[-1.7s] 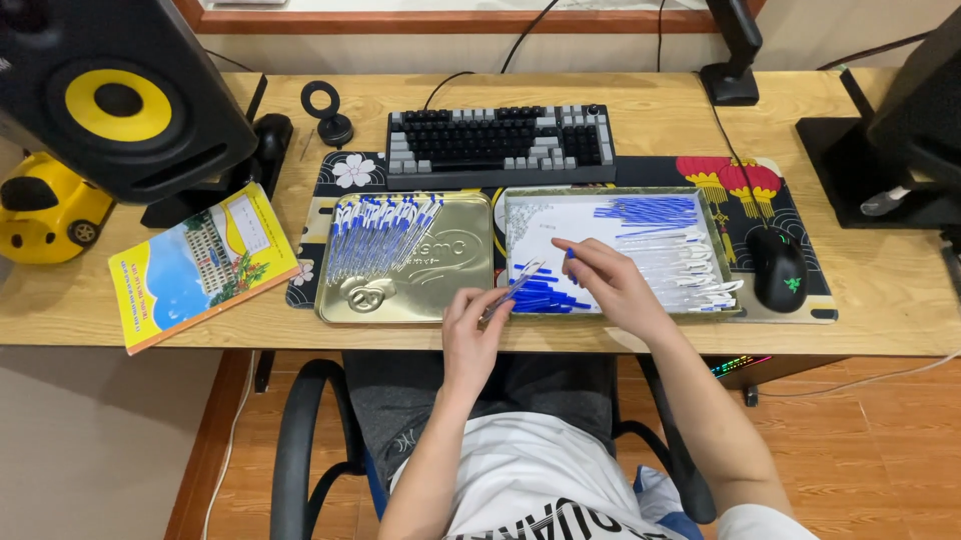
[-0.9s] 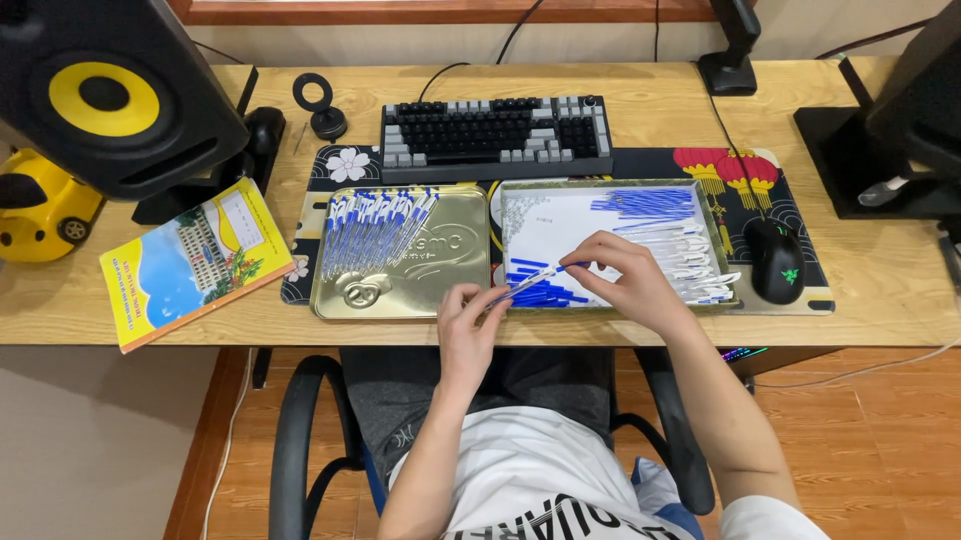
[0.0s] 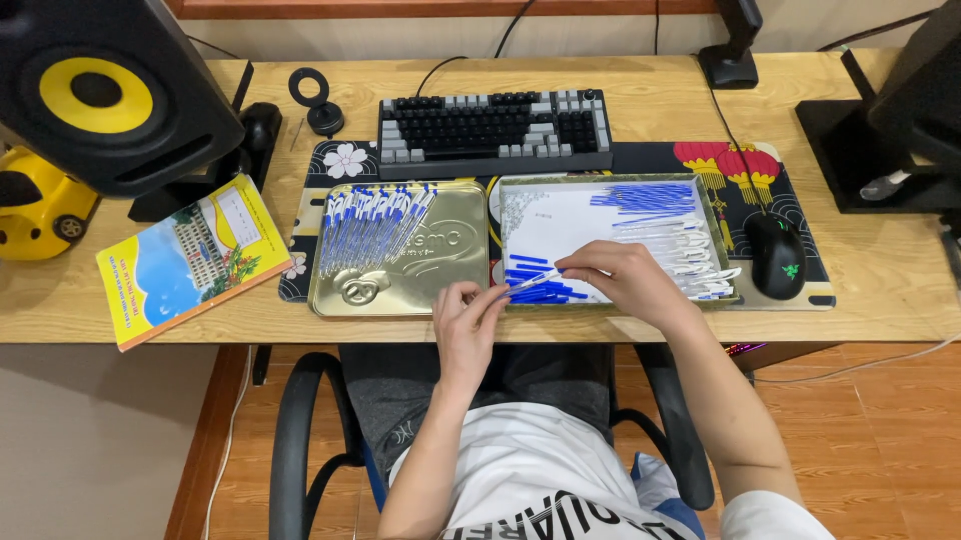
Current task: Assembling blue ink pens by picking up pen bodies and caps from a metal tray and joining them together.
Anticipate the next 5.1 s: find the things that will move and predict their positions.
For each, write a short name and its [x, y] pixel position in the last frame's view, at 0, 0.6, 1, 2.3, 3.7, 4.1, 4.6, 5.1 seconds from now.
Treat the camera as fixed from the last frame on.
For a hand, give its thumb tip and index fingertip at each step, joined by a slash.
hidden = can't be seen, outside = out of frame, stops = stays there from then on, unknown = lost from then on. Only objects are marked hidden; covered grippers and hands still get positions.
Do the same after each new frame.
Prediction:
clear pen body with white clip: [524, 285] [532, 289] [534, 284] [515, 254] [505, 261] stops
blue pen cap: [565, 270] [573, 274] [578, 266] [542, 235] [532, 247] [532, 255] stops
left hand: [505, 299]/[506, 289] [514, 304]/[515, 293] [512, 302]/[513, 291] [500, 274]/[500, 257] [479, 287]/[497, 257] [475, 295]/[497, 260] stops
right hand: [567, 271]/[556, 268] [567, 284]/[542, 252] [571, 275]/[562, 221] [528, 407]/[538, 408] [522, 396]/[525, 391] [524, 396]/[525, 390] [519, 375]/[507, 368] [544, 297]/[545, 249]

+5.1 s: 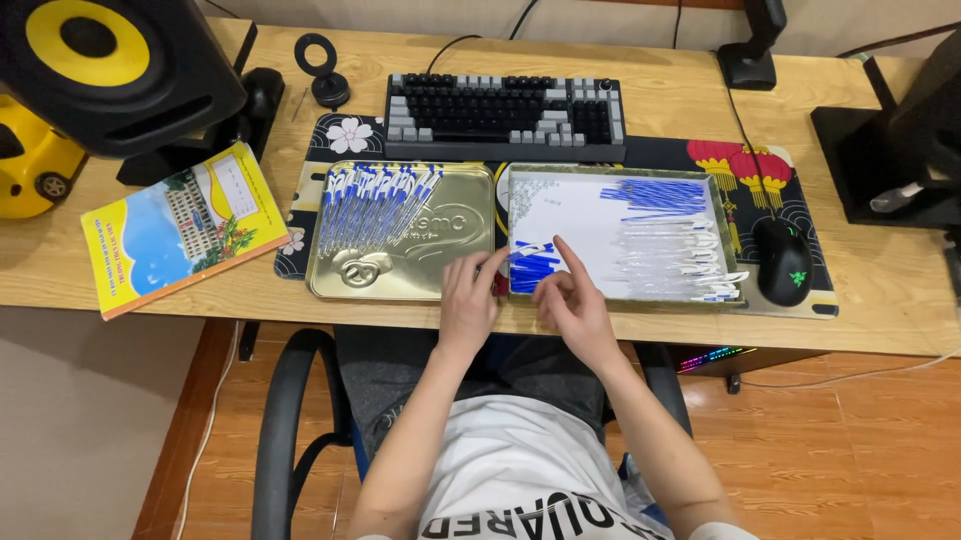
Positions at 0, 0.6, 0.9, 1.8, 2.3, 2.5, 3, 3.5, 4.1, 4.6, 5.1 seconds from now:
clear pen body with white clip: [514, 255] [517, 260] [516, 258] [518, 252] [515, 243] [526, 222] [534, 233] [418, 206] [433, 197] stops
blue pen cap: [547, 246] [553, 251] [552, 253] [544, 242] [539, 230] [553, 203] [562, 217] [435, 175] [448, 169] stops
left hand: [480, 283]/[507, 249] [484, 280]/[512, 250] [486, 279]/[512, 250] [480, 281]/[505, 249] [486, 270]/[507, 243] [499, 250]/[515, 222] [504, 260]/[525, 230] [437, 239]/[435, 231] [461, 228]/[450, 213] [490, 272]/[489, 260] [492, 269]/[496, 254]
right hand: [550, 288]/[554, 239] [552, 286]/[558, 237] [550, 294]/[560, 243] [502, 401]/[501, 396] [503, 403]/[502, 399] [503, 404]/[501, 399] [504, 403]/[502, 398] [500, 402]/[501, 398] [551, 375]/[556, 385] [662, 229]/[661, 219] [660, 223]/[652, 206]

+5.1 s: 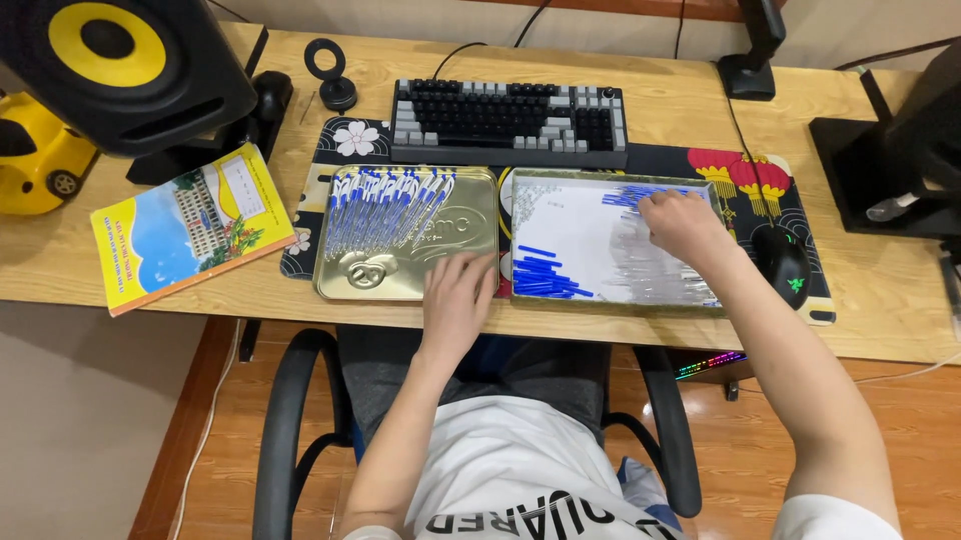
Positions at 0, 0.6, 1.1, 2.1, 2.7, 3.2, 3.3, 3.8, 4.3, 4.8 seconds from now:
clear pen body with white clip: [661, 229] [467, 284] [474, 295] [529, 304] [528, 301] [552, 277] [553, 268] [532, 265] stops
thin blue ink refill: hidden hidden hidden hidden hidden hidden hidden [657, 200] [661, 174] [652, 217]
left hand: [491, 273]/[495, 259] [449, 258]/[476, 257] [487, 277]/[500, 285] [544, 303]/[547, 296] [539, 304]/[537, 292] [536, 299]/[537, 275] [527, 290]/[531, 274] [516, 285]/[517, 271] stops
right hand: [656, 231]/[649, 215] [542, 244]/[531, 227] [561, 222]/[545, 205] [564, 285]/[561, 274] [556, 285]/[554, 272] [587, 265]/[592, 251] [605, 251]/[608, 233] [667, 206]/[662, 198] [666, 192]/[659, 178] [642, 215]/[641, 208]

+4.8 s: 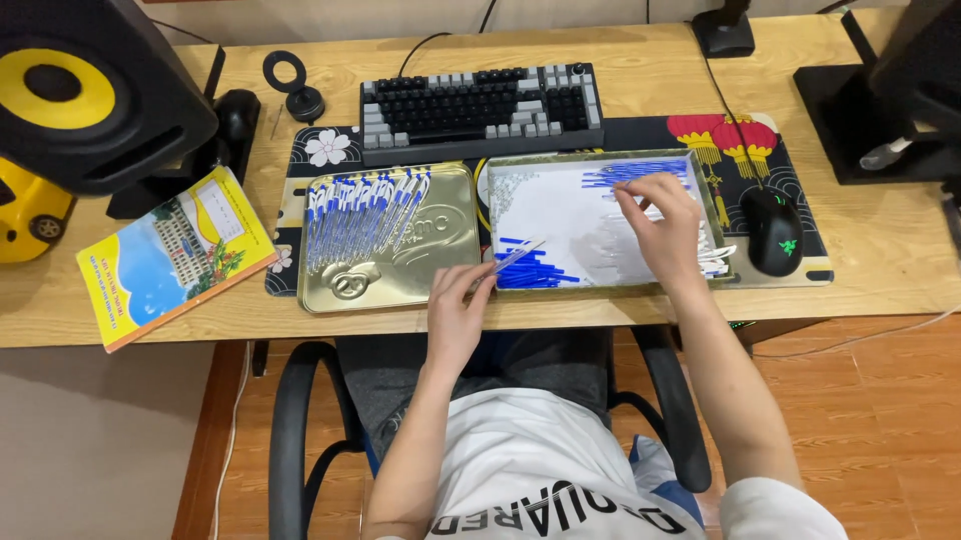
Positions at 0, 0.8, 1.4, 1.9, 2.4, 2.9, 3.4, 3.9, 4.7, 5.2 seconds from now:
clear pen body with white clip: [508, 261] [506, 259] [496, 263] [511, 265] [510, 266] [511, 280] [516, 277] [508, 271] [533, 234] [525, 244]
thin blue ink refill: [626, 192] [516, 252] [493, 264] [508, 266] [507, 267] hidden hidden hidden hidden hidden
blue pen cap: hidden hidden [542, 217] [566, 229] [561, 234] [550, 266] [543, 261] [537, 255] [569, 213] [563, 225]
left hand: [493, 281]/[493, 264] [491, 280]/[491, 266] [482, 283]/[482, 269] [491, 286]/[491, 272] [491, 285]/[491, 272] [498, 291]/[504, 279] [495, 301]/[515, 281] [488, 289]/[499, 267] [511, 254]/[521, 233] [509, 257]/[516, 240]
right hand: [616, 191]/[614, 184] [543, 243]/[534, 233] [541, 223]/[537, 203] [556, 236]/[567, 218] [548, 242]/[547, 231] [559, 240]/[552, 191] [523, 271]/[524, 220] [486, 459]/[495, 451] [480, 449]/[485, 447] [564, 270]/[573, 218]

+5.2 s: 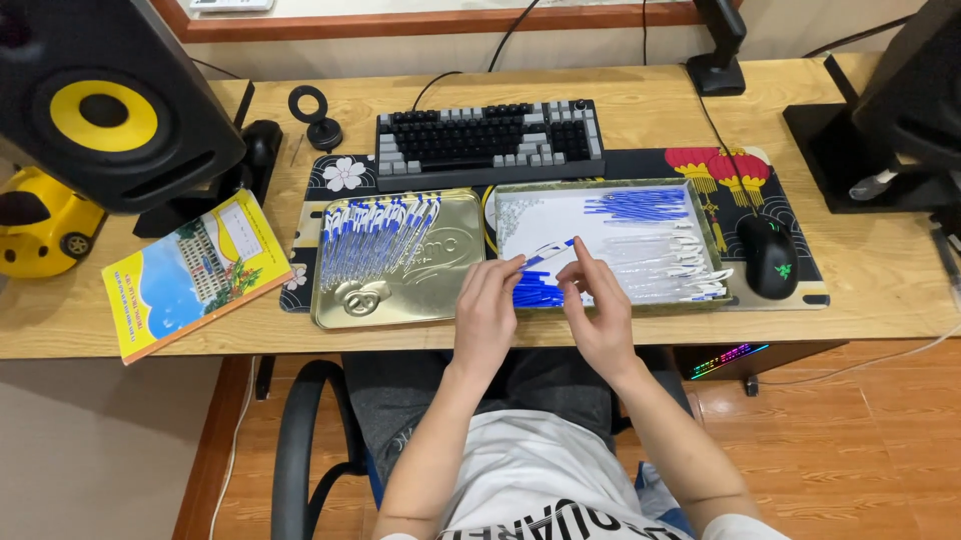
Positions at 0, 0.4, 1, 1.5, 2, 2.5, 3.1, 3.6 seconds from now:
clear pen body with white clip: [533, 261] [532, 261] [528, 267] [528, 271] [527, 267] [536, 260] [425, 231] [440, 220]
blue pen cap: [569, 243] [566, 243] [563, 246] [559, 255] [559, 250] [570, 241] [441, 205] [454, 193]
left hand: [517, 273]/[524, 257] [517, 271]/[517, 246] [512, 277]/[501, 250] [518, 279]/[513, 252] [509, 283]/[519, 266] [516, 279]/[525, 257] [434, 242]/[431, 228] [456, 238]/[454, 236]
right hand: [570, 287]/[578, 238] [495, 422]/[490, 422] [562, 314]/[573, 263] [568, 288]/[568, 243] [510, 406]/[493, 403] [498, 435]/[483, 437] [491, 451]/[485, 445] [582, 300]/[580, 303]

